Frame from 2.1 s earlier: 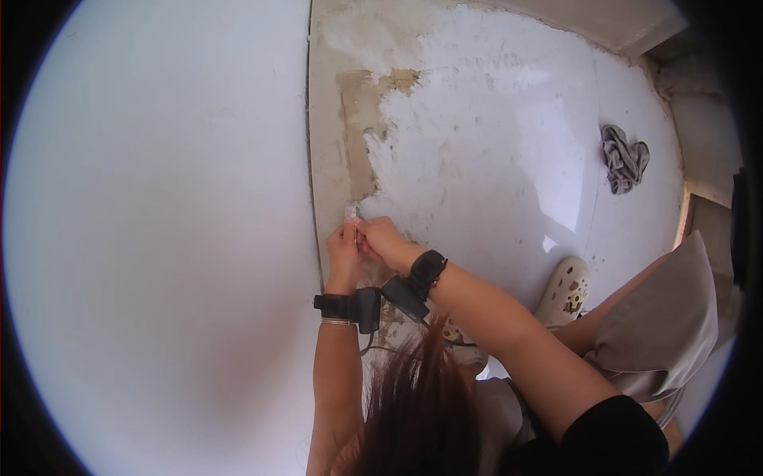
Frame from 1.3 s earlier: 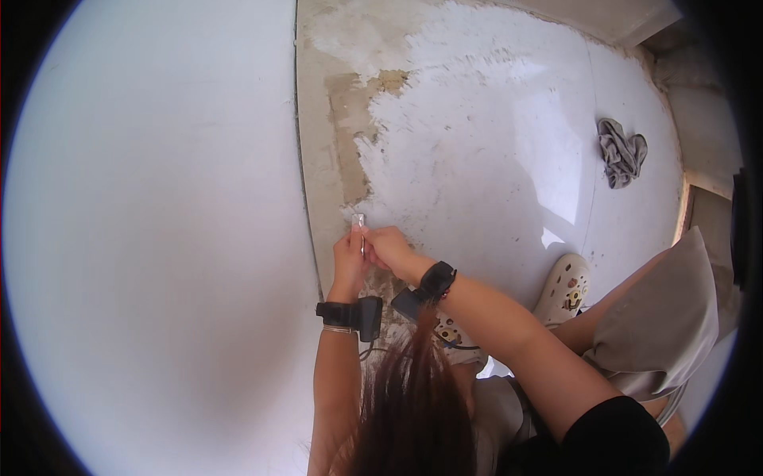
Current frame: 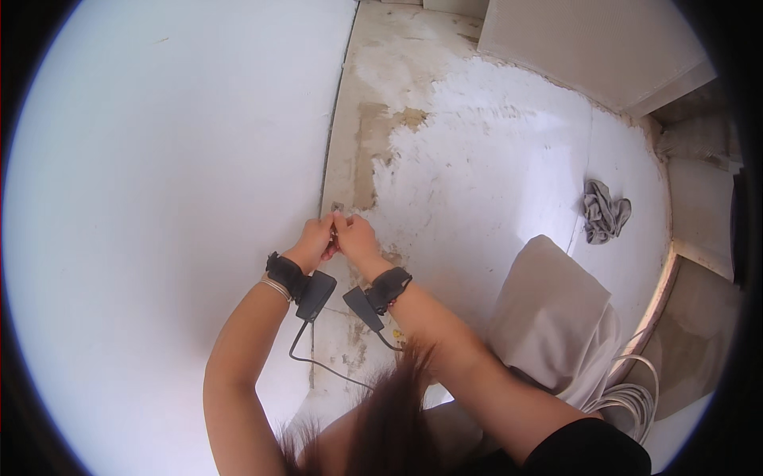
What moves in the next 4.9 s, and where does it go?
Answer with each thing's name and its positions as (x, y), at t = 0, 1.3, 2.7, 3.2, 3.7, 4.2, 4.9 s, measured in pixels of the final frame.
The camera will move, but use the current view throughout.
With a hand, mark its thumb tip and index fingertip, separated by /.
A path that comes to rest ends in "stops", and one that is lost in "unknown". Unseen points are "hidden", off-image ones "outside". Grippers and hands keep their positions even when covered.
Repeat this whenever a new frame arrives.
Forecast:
small metal scraper: (335, 219) (321, 243) (355, 232) (358, 229) (355, 237) (352, 236) (352, 219)
left hand: (332, 210)/(339, 232) (330, 245)/(328, 250) (360, 231)/(348, 235) (363, 228)/(351, 231) (357, 236)/(346, 239) (354, 235)/(343, 239) (354, 223)/(344, 225)
right hand: (336, 216)/(340, 230) (335, 232)/(327, 243) (356, 228)/(351, 248) (361, 224)/(356, 250) (351, 233)/(351, 258) (352, 234)/(352, 257) (355, 225)/(354, 245)

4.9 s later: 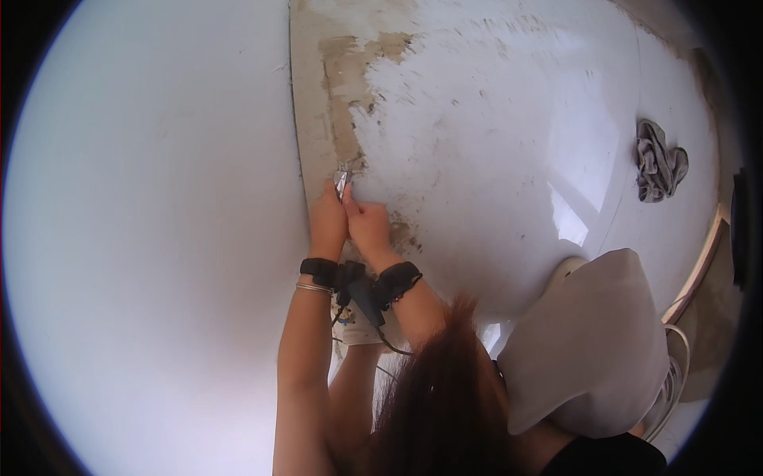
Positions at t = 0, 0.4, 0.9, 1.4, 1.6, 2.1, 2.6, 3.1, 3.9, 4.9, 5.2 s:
small metal scraper: (341, 186) (341, 207) (347, 206) (348, 200) (336, 196) (343, 198) (345, 187) (356, 185) (374, 181) (395, 186) (381, 175)
left hand: (345, 190)/(335, 193) (348, 204)/(335, 208) (350, 204)/(336, 211) (350, 198)/(337, 204) (346, 198)/(334, 203) (348, 201)/(335, 204) (356, 190)/(342, 192) (326, 183)/(333, 190) (386, 184)/(388, 182) (389, 190)/(408, 190) (376, 179)/(405, 177)
right hand: (344, 195)/(348, 217) (345, 216)/(347, 238) (345, 215)/(348, 235) (347, 210)/(349, 232) (344, 206)/(347, 224) (343, 207)/(348, 231) (355, 185)/(357, 217) (294, 185)/(306, 183) (371, 181)/(397, 190) (389, 187)/(408, 196) (382, 176)/(396, 189)

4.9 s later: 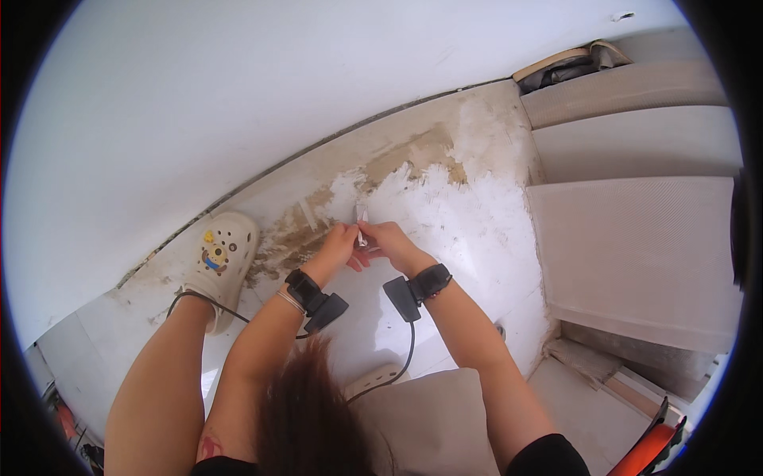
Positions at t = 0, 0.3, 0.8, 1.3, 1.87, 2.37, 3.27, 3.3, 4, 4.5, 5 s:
small metal scraper: (361, 225) (364, 210) (363, 199) (365, 200) (359, 214) (364, 210) (359, 207) (358, 201) (359, 209) stops
left hand: (358, 223)/(360, 236) (362, 209)/(372, 228) (375, 203)/(375, 228) (373, 204)/(375, 226) (371, 216)/(371, 234) (375, 212)/(376, 232) (371, 210)/(375, 229) (369, 204)/(374, 224) (371, 212)/(373, 232) (375, 214)/(375, 235) (373, 215)/(374, 239)
right hand: (362, 222)/(356, 239) (365, 212)/(356, 227) (367, 210)/(356, 225) (369, 210)/(356, 222) (364, 219)/(354, 230) (368, 215)/(357, 225) (363, 215)/(355, 229) (362, 211)/(353, 225) (362, 219)/(353, 228) stops

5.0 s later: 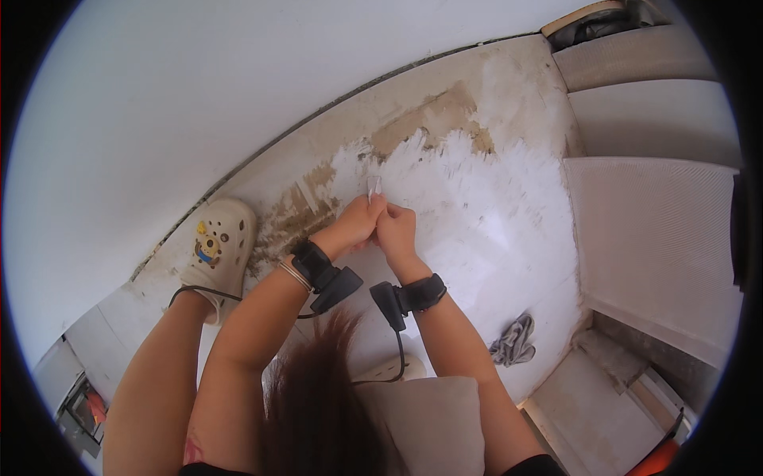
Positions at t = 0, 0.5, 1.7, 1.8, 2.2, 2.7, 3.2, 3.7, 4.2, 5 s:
small metal scraper: (373, 189) (378, 176) (383, 180) (380, 183) (384, 179) (382, 185) (390, 175) (386, 177) (394, 175) (392, 165)
left hand: (384, 192)/(386, 219) (385, 184)/(395, 210) (390, 184)/(390, 215) (390, 185)/(390, 217) (392, 184)/(392, 215) (391, 187)/(390, 219) (399, 180)/(398, 211) (398, 180)/(393, 211) (398, 179)/(404, 208) (401, 171)/(398, 198)
right hand: (378, 195)/(368, 209) (383, 188)/(374, 206) (385, 190)/(375, 207) (385, 191)/(374, 208) (389, 190)/(377, 207) (386, 192)/(376, 210) (392, 185)/(382, 201) (394, 184)/(383, 203) (397, 183)/(385, 196) (396, 174)/(384, 191)

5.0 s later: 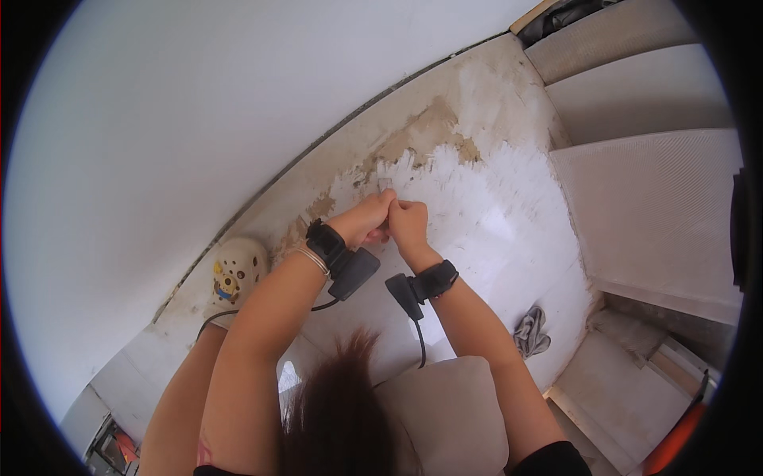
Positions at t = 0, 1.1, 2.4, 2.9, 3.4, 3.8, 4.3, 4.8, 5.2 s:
small metal scraper: (385, 186) (387, 165) (376, 165) (370, 166) (373, 164) (374, 158) (370, 162) (373, 168) (371, 169)
left hand: (394, 190)/(395, 217) (399, 176)/(400, 203) (386, 173)/(392, 199) (378, 168)/(379, 201) (381, 167)/(379, 201) (381, 165)/(381, 195) (378, 168)/(374, 204) (381, 172)/(379, 203) (382, 179)/(377, 208)
right hand: (391, 194)/(382, 211) (396, 178)/(386, 195) (385, 179)/(383, 195) (377, 177)/(378, 196) (379, 178)/(377, 202) (378, 172)/(376, 193) (376, 177)/(376, 200) stops

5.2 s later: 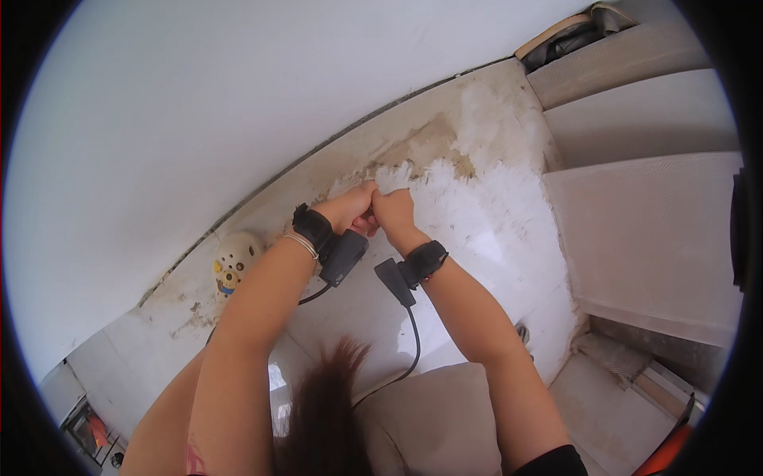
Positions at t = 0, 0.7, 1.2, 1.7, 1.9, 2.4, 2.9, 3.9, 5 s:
small metal scraper: (368, 177) (374, 181) (376, 169) (376, 168) (375, 191) (371, 182) (377, 169) (379, 159) (383, 185)
left hand: (378, 188)/(371, 215) (381, 188)/(378, 212) (382, 178)/(382, 202) (381, 175)/(379, 203) (382, 195)/(379, 221) (378, 187)/(377, 213) (383, 181)/(384, 206) (384, 168)/(381, 197) (392, 189)/(391, 214)
right hand: (373, 189)/(370, 209) (378, 190)/(374, 212) (380, 179)/(374, 200) (379, 180)/(371, 199) (378, 198)/(371, 216) (376, 190)/(367, 208) (382, 182)/(374, 202) (381, 174)/(371, 192) (390, 195)/(380, 214)

